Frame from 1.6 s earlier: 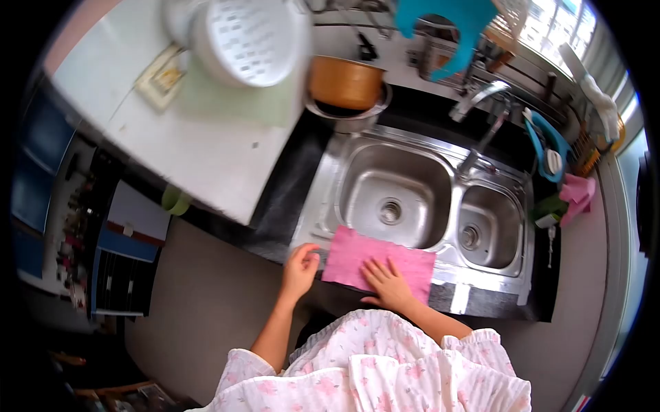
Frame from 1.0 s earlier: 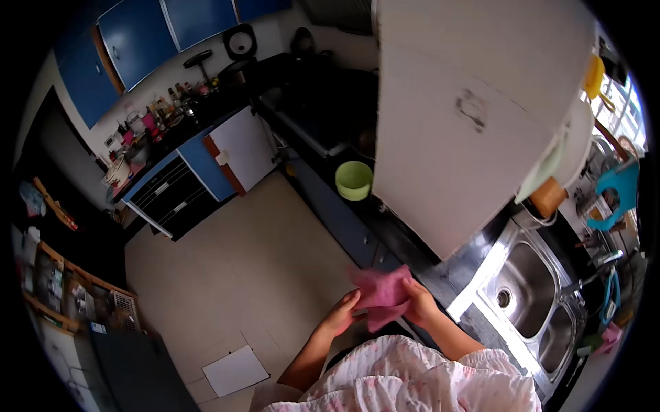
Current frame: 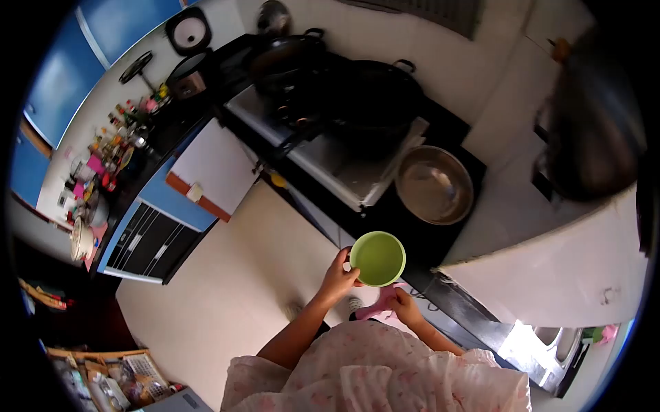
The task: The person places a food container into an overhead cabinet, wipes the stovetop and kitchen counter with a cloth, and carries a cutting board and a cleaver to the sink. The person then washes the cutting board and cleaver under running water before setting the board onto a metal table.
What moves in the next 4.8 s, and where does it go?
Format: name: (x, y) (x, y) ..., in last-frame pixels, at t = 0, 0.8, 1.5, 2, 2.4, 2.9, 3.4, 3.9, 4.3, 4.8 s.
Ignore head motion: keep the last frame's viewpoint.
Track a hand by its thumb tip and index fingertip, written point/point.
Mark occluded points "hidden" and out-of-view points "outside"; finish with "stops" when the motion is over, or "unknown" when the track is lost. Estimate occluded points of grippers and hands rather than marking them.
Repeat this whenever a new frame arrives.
pink cloth: (382, 303) (183, 185) (109, 162) (76, 136) (83, 118) (86, 95) (74, 130) (85, 111) (90, 85) (75, 132)
light green food container: (377, 259) (167, 207) (108, 194) (76, 190) (74, 160) (66, 145) stops
small steel bowl: hidden hidden hidden hidden (60, 104) (66, 100) (61, 132) (72, 140) (68, 144) (72, 146)
green lid with orange knob: hidden hidden hidden hidden (54, 106) (54, 106) (54, 106) (54, 106) (67, 95) (53, 140)
blue overhead cabinet door: (62, 84) (62, 84) (62, 84) (57, 96) (72, 72) stops
left hand: (357, 268)/(352, 248) (178, 224)/(177, 213) (117, 212)/(115, 209) (84, 204)/(86, 201) (78, 171)/(83, 168) (68, 153)/(75, 148) (68, 147)/(74, 143) (69, 155)/(74, 149) (65, 157)/(69, 153) (69, 149)/(72, 146)
right hand: (392, 298)/(390, 296) (186, 182)/(177, 190) (109, 145)/(107, 150) (72, 112)/(75, 116) (82, 101)/(84, 109) (72, 93)/(72, 89) (72, 129)/(69, 128) (73, 94)/(74, 88) (79, 79)/(82, 74) (67, 131)/(68, 131)

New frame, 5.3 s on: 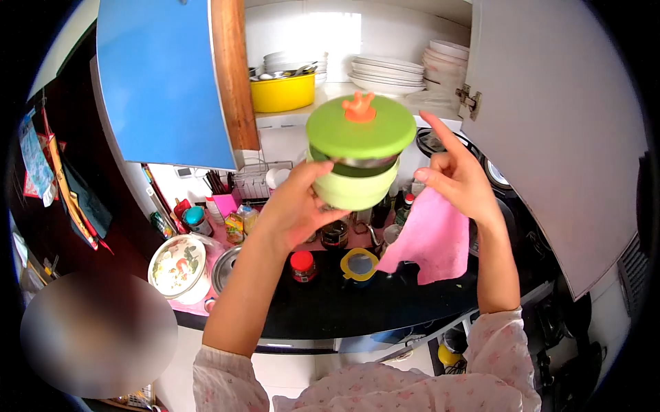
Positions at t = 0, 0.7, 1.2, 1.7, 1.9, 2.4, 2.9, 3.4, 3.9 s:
pink cloth: (433, 237) (406, 147) (410, 129) (416, 143) (423, 148) (512, 282) (428, 378) outside hidden
light green food container: (354, 182) (373, 98) (373, 91) (380, 92) (383, 90) (405, 101) (405, 101) hidden hidden
small steel bowl: (356, 163) (366, 102) (370, 73) hidden hidden hidden hidden hidden hidden
green lid with orange knob: (360, 125) (386, 61) (376, 60) (377, 70) (377, 69) (393, 77) (393, 77) hidden hidden
blue overhead cabinet door: (557, 139) (557, 139) (557, 139) (557, 139) (557, 139) (555, 182) (471, 146) (422, 96) (422, 96)
left hand: (332, 157)/(334, 153) (359, 66)/(362, 77) (354, 79)/(324, 78) (373, 95)/(361, 61) (367, 91)/(351, 59) (376, 175)/(369, 143) (386, 317)/(390, 300) outside unknown
right hand: (412, 171)/(420, 115) (401, 83)/(404, 56) (393, 67)/(394, 62) (397, 85)/(396, 60) (420, 103)/(420, 75) (546, 256)/(540, 261) (455, 339)/(474, 303) outside unknown

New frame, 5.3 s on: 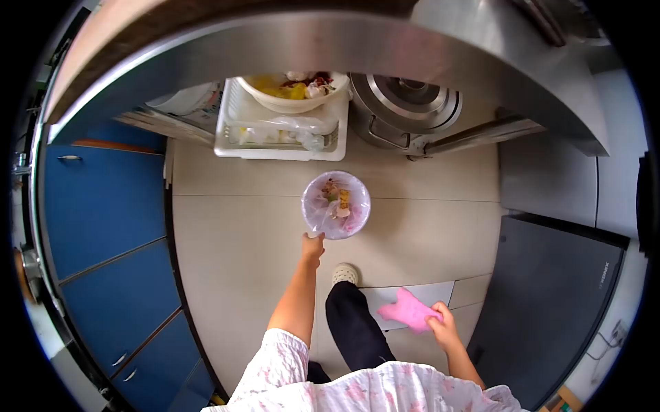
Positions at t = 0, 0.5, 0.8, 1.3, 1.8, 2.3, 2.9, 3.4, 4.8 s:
pink cloth: (410, 311) (367, 335) outside outside outside outside outside hidden (49, 282)
small trash bin with plastic liner: (336, 205) (297, 265) (244, 379) outside outside outside outside (141, 404) (127, 366)
large steel basin: (99, 396) (99, 396) (99, 396) (99, 396) (99, 396) outside hidden hidden (46, 300)
left hand: (322, 233)/(311, 232) (299, 297)/(298, 292) (256, 392)/(255, 384) outside outside outside outside outside/(159, 403) (144, 385)/(145, 379)
right hand: (425, 322)/(429, 318) (382, 348)/(379, 328) outside/(256, 410) outside outside outside unknown

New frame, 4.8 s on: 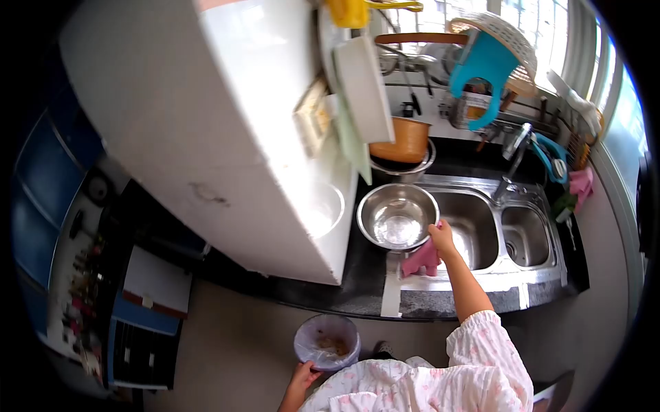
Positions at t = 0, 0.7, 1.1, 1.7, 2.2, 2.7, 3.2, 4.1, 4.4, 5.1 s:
pink cloth: (422, 259) (384, 306) (217, 288) (254, 180) (219, 244) (181, 258) (196, 227) (227, 194) (224, 207) (175, 230)
small trash bin with plastic liner: (327, 343) (230, 349) (208, 315) (203, 295) (214, 298) (206, 295) (190, 284) (187, 283) (187, 284) (172, 276)
large steel basin: (398, 216) (377, 258) (377, 258) hidden hidden hidden hidden hidden hidden hidden
left hand: (312, 361)/(314, 357) (222, 362)/(226, 358) (202, 332)/(206, 329) (192, 302)/(195, 303) (201, 301)/(205, 302) (193, 299)/(198, 297) (177, 289)/(179, 290) (174, 288)/(177, 289) (173, 289)/(176, 290) (163, 282)/(166, 283)
right hand: (435, 228)/(435, 225) (392, 292)/(393, 285) (222, 264)/(224, 261) (245, 183)/(246, 176) (208, 261)/(211, 260) (184, 247)/(189, 245) (186, 236)/(187, 231) (222, 182)/(227, 177) (218, 213)/(215, 200) (172, 238)/(172, 236)

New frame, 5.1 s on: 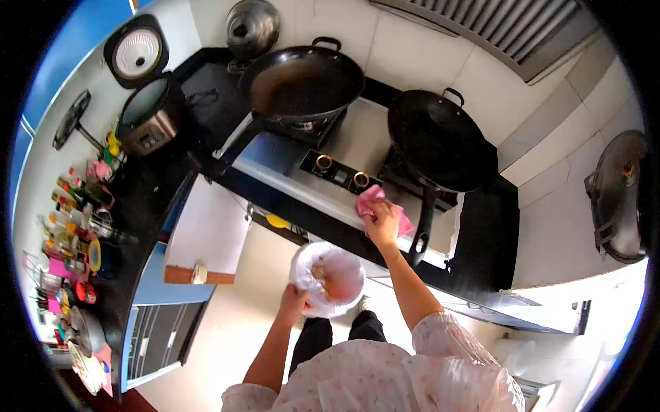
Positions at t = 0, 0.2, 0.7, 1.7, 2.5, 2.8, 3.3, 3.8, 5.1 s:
pink cloth: (379, 208) (327, 257) (420, 215) (313, 180) (369, 121) (383, 118) (361, 139) (350, 149) (362, 158)
small trash bin with plastic liner: (327, 278) (305, 270) (296, 264) (269, 241) (249, 228) (245, 241) (254, 233) stops
left hand: (307, 288)/(304, 286) (296, 280)/(291, 278) (279, 279)/(277, 277) (249, 247)/(247, 245) (228, 244)/(227, 245) (223, 241)/(224, 245) (231, 238)/(229, 236) (230, 243)/(232, 242) (228, 249)/(230, 242)
right hand: (364, 220)/(362, 213) (324, 263)/(317, 261) (406, 221)/(411, 208) (290, 187)/(295, 170) (374, 117)/(385, 109) (367, 108)/(375, 103) (338, 140)/(334, 133) (340, 159)/(336, 152) (338, 154)/(349, 154)

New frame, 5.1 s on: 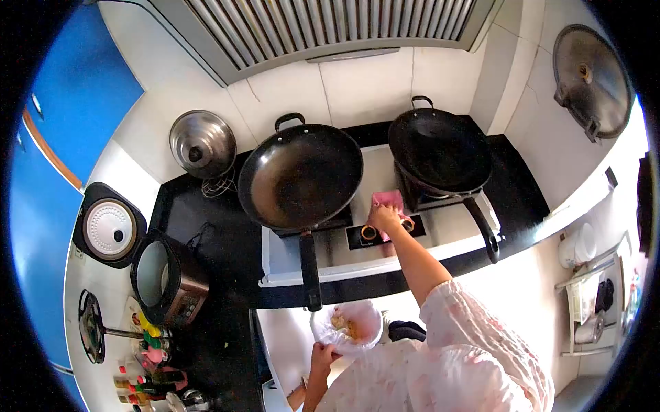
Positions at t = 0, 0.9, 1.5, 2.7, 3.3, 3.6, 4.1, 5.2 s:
pink cloth: (388, 206) (433, 222) (322, 297) (285, 255) (241, 286) (231, 197) (224, 254) (224, 302)
small trash bin with plastic liner: (346, 325) (351, 322) (340, 325) (287, 321) (283, 315) (289, 321) (290, 334) (289, 357)
left hand: (336, 348)/(331, 342) (339, 336)/(336, 336) (326, 333)/(321, 330) (290, 337)/(290, 338) (289, 334)/(290, 336) (290, 339)/(293, 340) (286, 348)/(290, 352) (291, 374)/(298, 375)
right hand: (369, 217)/(374, 209) (423, 236)/(424, 217) (332, 312)/(320, 306) (292, 259)/(285, 251) (248, 274)/(241, 271) (234, 201)/(234, 192) (225, 266)/(223, 264) (227, 320)/(222, 315)

